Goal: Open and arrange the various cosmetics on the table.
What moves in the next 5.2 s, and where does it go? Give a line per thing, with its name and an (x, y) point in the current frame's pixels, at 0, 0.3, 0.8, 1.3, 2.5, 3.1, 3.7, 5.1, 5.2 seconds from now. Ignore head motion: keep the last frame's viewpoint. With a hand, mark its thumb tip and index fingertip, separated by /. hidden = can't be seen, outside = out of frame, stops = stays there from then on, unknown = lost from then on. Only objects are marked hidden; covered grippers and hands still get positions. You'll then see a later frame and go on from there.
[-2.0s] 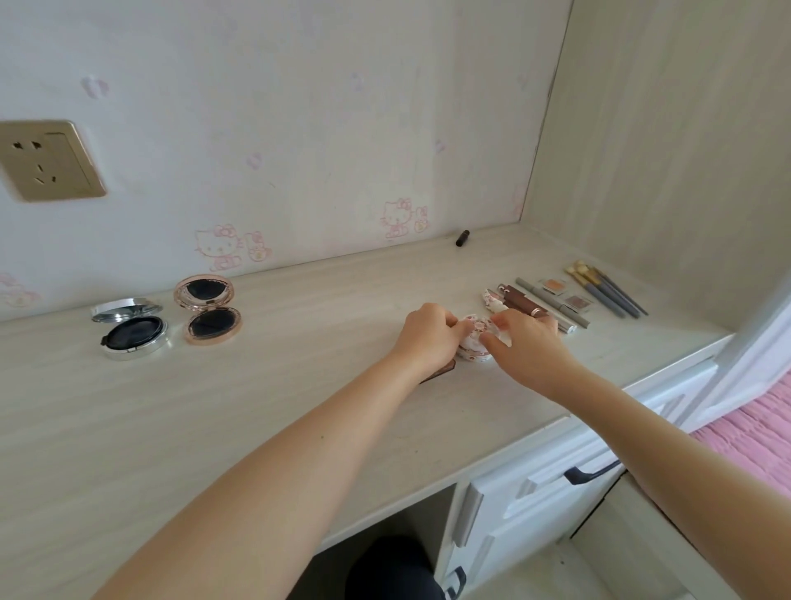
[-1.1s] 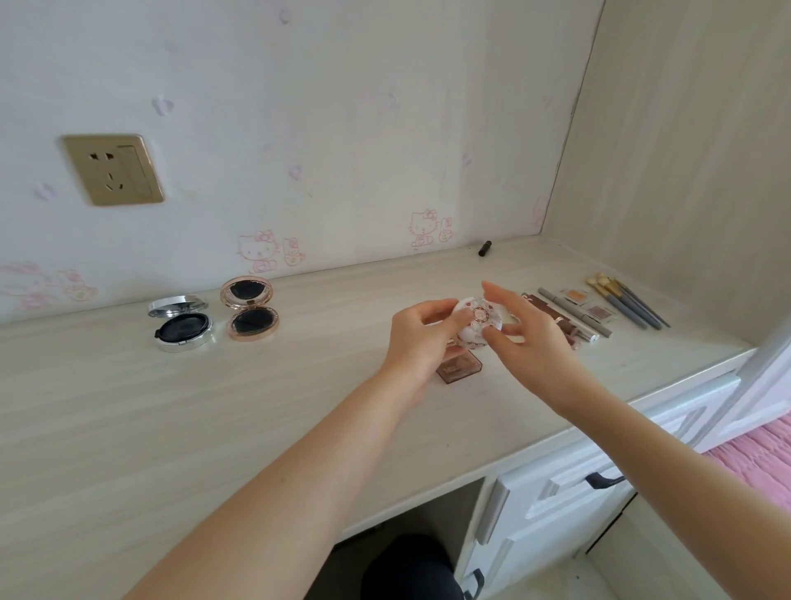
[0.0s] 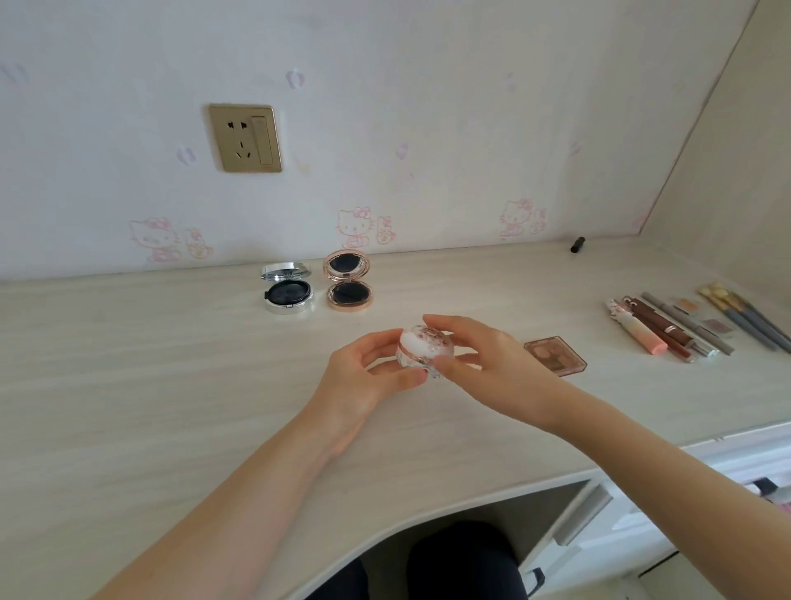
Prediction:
white patterned round compact: (424, 349) (422, 359) (422, 361) (421, 363) (410, 364) (409, 363) (412, 362) (407, 289) (406, 286)
left hand: (428, 379)/(411, 334) (423, 393)/(410, 345) (422, 394)/(409, 350) (427, 389)/(412, 346) (414, 387)/(380, 324) (417, 381)/(383, 324) (417, 384)/(390, 348) (405, 297)/(395, 295) (402, 293)/(395, 292)
right hand: (435, 352)/(423, 315) (412, 383)/(409, 326) (419, 383)/(405, 327) (424, 373)/(409, 333) (411, 332)/(395, 322) (410, 330)/(396, 317) (431, 375)/(437, 353) (411, 305)/(419, 291) (411, 301)/(418, 291)

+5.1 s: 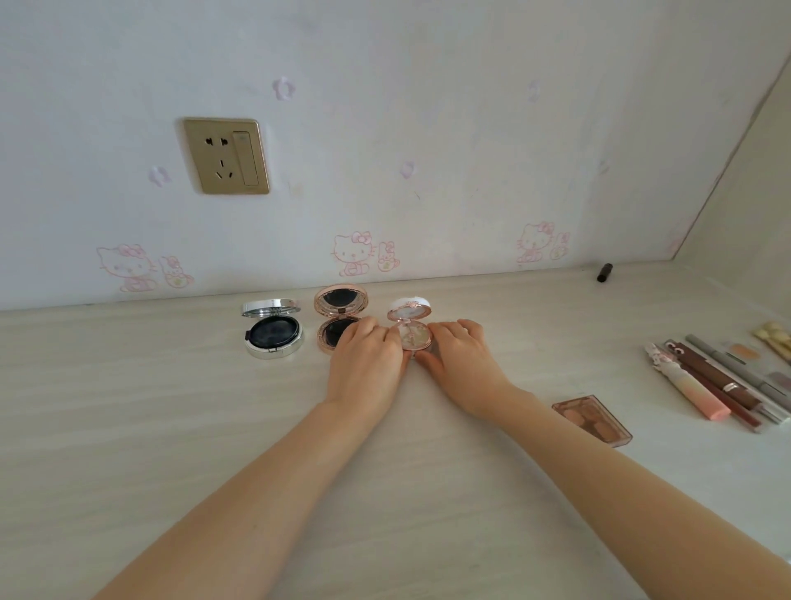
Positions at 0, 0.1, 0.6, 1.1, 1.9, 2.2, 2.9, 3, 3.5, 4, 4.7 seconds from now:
brown four-shade eyeshadow palette: (593, 421) (593, 421) (593, 421) (594, 423) (595, 427) (595, 427) (558, 442) (533, 444) (372, 439) (331, 450) (334, 450)
left hand: (408, 341)/(396, 336) (405, 336)/(397, 332) (404, 339)/(390, 323) (462, 377)/(457, 354) (575, 408)/(555, 417) (582, 411)/(566, 393) (537, 433)/(531, 417) (513, 428)/(507, 413) (370, 416)/(357, 401) (298, 408)/(324, 412) (319, 424)/(358, 425)
right hand: (416, 348)/(425, 330) (415, 344)/(424, 330) (421, 344)/(435, 312) (530, 386)/(531, 350) (606, 431)/(612, 450) (599, 438)/(606, 426) (579, 436)/(572, 420) (549, 439)/(544, 407) (396, 463)/(396, 387) (324, 479)/(343, 403) (330, 483)/(342, 422)

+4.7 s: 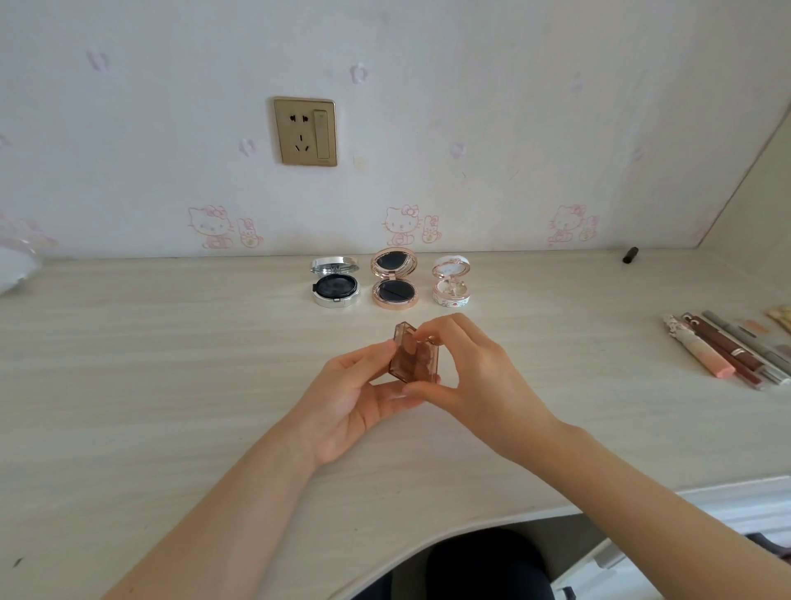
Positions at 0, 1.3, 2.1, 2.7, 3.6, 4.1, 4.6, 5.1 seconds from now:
brown four-shade eyeshadow palette: (414, 355) (379, 376) (341, 345) (334, 327) stops
left hand: (397, 341)/(424, 348) (365, 391)/(368, 368) (325, 363)/(329, 341) (320, 343)/(326, 323) (500, 365)/(510, 348) (672, 343)/(677, 339) (747, 305)/(747, 306) (750, 315)/(726, 319)
right hand: (404, 386)/(413, 342) (394, 343)/(376, 347) (354, 319)/(335, 309) (353, 304)/(351, 302) (591, 372)/(581, 347) (765, 381)/(752, 365) outside (755, 321)/(773, 335)

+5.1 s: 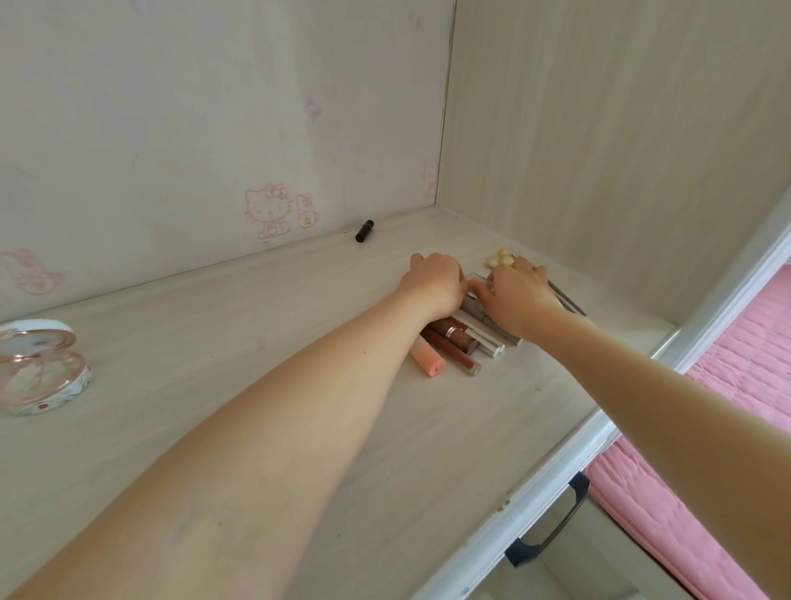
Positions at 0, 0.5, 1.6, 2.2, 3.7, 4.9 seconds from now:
orange eyeshadow in clear square case: (473, 279) (473, 270) (144, 528) outside outside outside
left hand: (469, 275)/(456, 283) (460, 264)/(460, 260) (98, 555)/(143, 512) outside outside outside
right hand: (474, 279)/(496, 286) (486, 262)/(488, 264) outside/(138, 470) outside outside outside

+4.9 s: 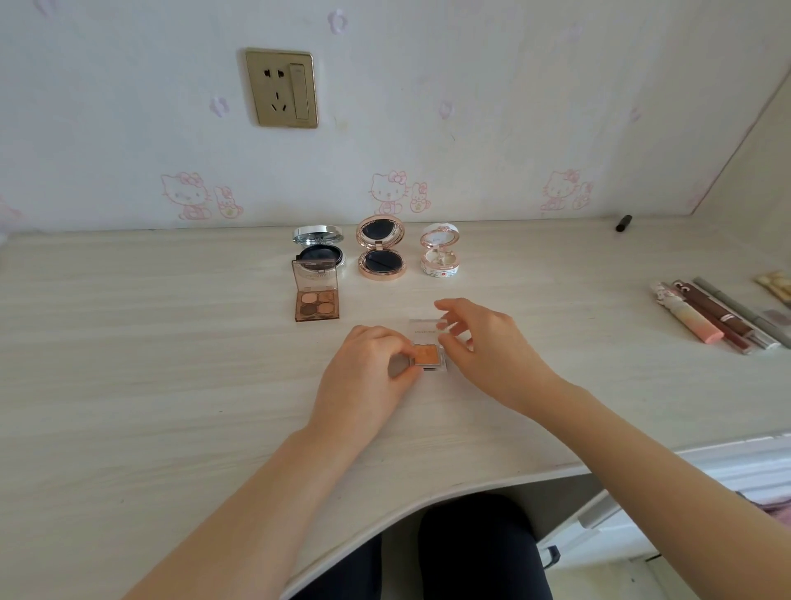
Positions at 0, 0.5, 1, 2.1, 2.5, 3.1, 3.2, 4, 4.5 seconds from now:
orange eyeshadow in clear square case: (428, 355) (420, 349) (390, 310) (387, 301) stops
mauve eyeshadow in clear square case: (777, 317) (777, 317) (777, 317) (777, 317) (777, 317) (777, 317) (777, 317) (785, 315) outside
left hand: (419, 364)/(420, 354) (413, 354)/(411, 343) (383, 311)/(381, 311) (393, 317)/(389, 296) (520, 327)/(519, 301) (738, 313)/(732, 304) (752, 305)/(743, 298) (777, 307)/(752, 303) outside
right hand: (444, 333)/(433, 302) (440, 364)/(432, 337) (406, 313)/(398, 289) (429, 316)/(425, 293) (561, 334)/(555, 305) outside outside (784, 323)/outside outside

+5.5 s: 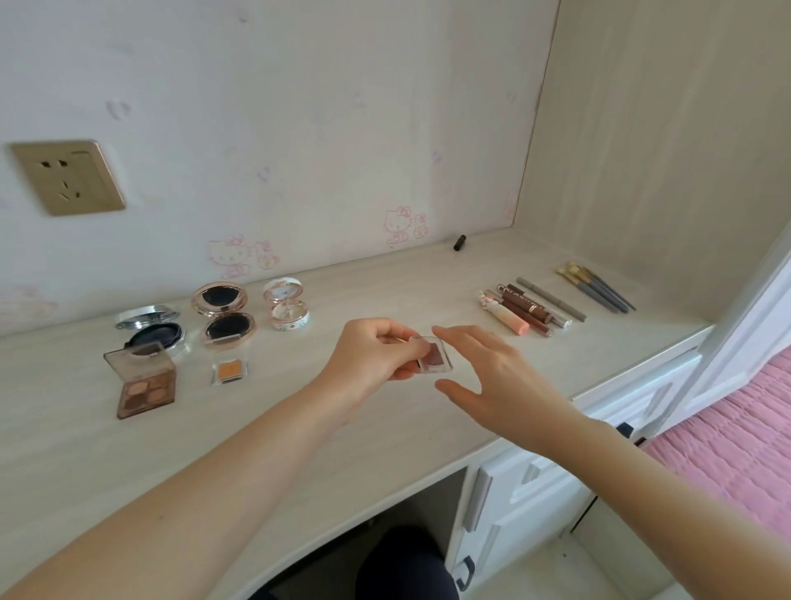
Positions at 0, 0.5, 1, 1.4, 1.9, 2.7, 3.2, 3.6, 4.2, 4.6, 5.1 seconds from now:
mauve eyeshadow in clear square case: (431, 356) (369, 382) (328, 398) (320, 395) (315, 384) (302, 379) (297, 375) (310, 393) (311, 393) (312, 392) (304, 366)
left hand: (427, 344)/(422, 344) (358, 362)/(364, 373) (314, 382)/(340, 388) (304, 383)/(330, 381) (299, 377)/(320, 368) (293, 381)/(310, 363) (294, 376)/(284, 358) (305, 405)/(296, 386) (305, 404)/(297, 392) (306, 404)/(301, 390) (297, 369)/(294, 365)
right hand: (437, 380)/(432, 322) (365, 402)/(368, 362) (326, 419)/(319, 373) (315, 418)/(312, 371) (306, 405)/(308, 367) (314, 392)/(298, 351) (324, 352)/(309, 343) (323, 362)/(304, 365) (313, 360)/(302, 362) (329, 385)/(331, 345) (315, 367)/(319, 339)

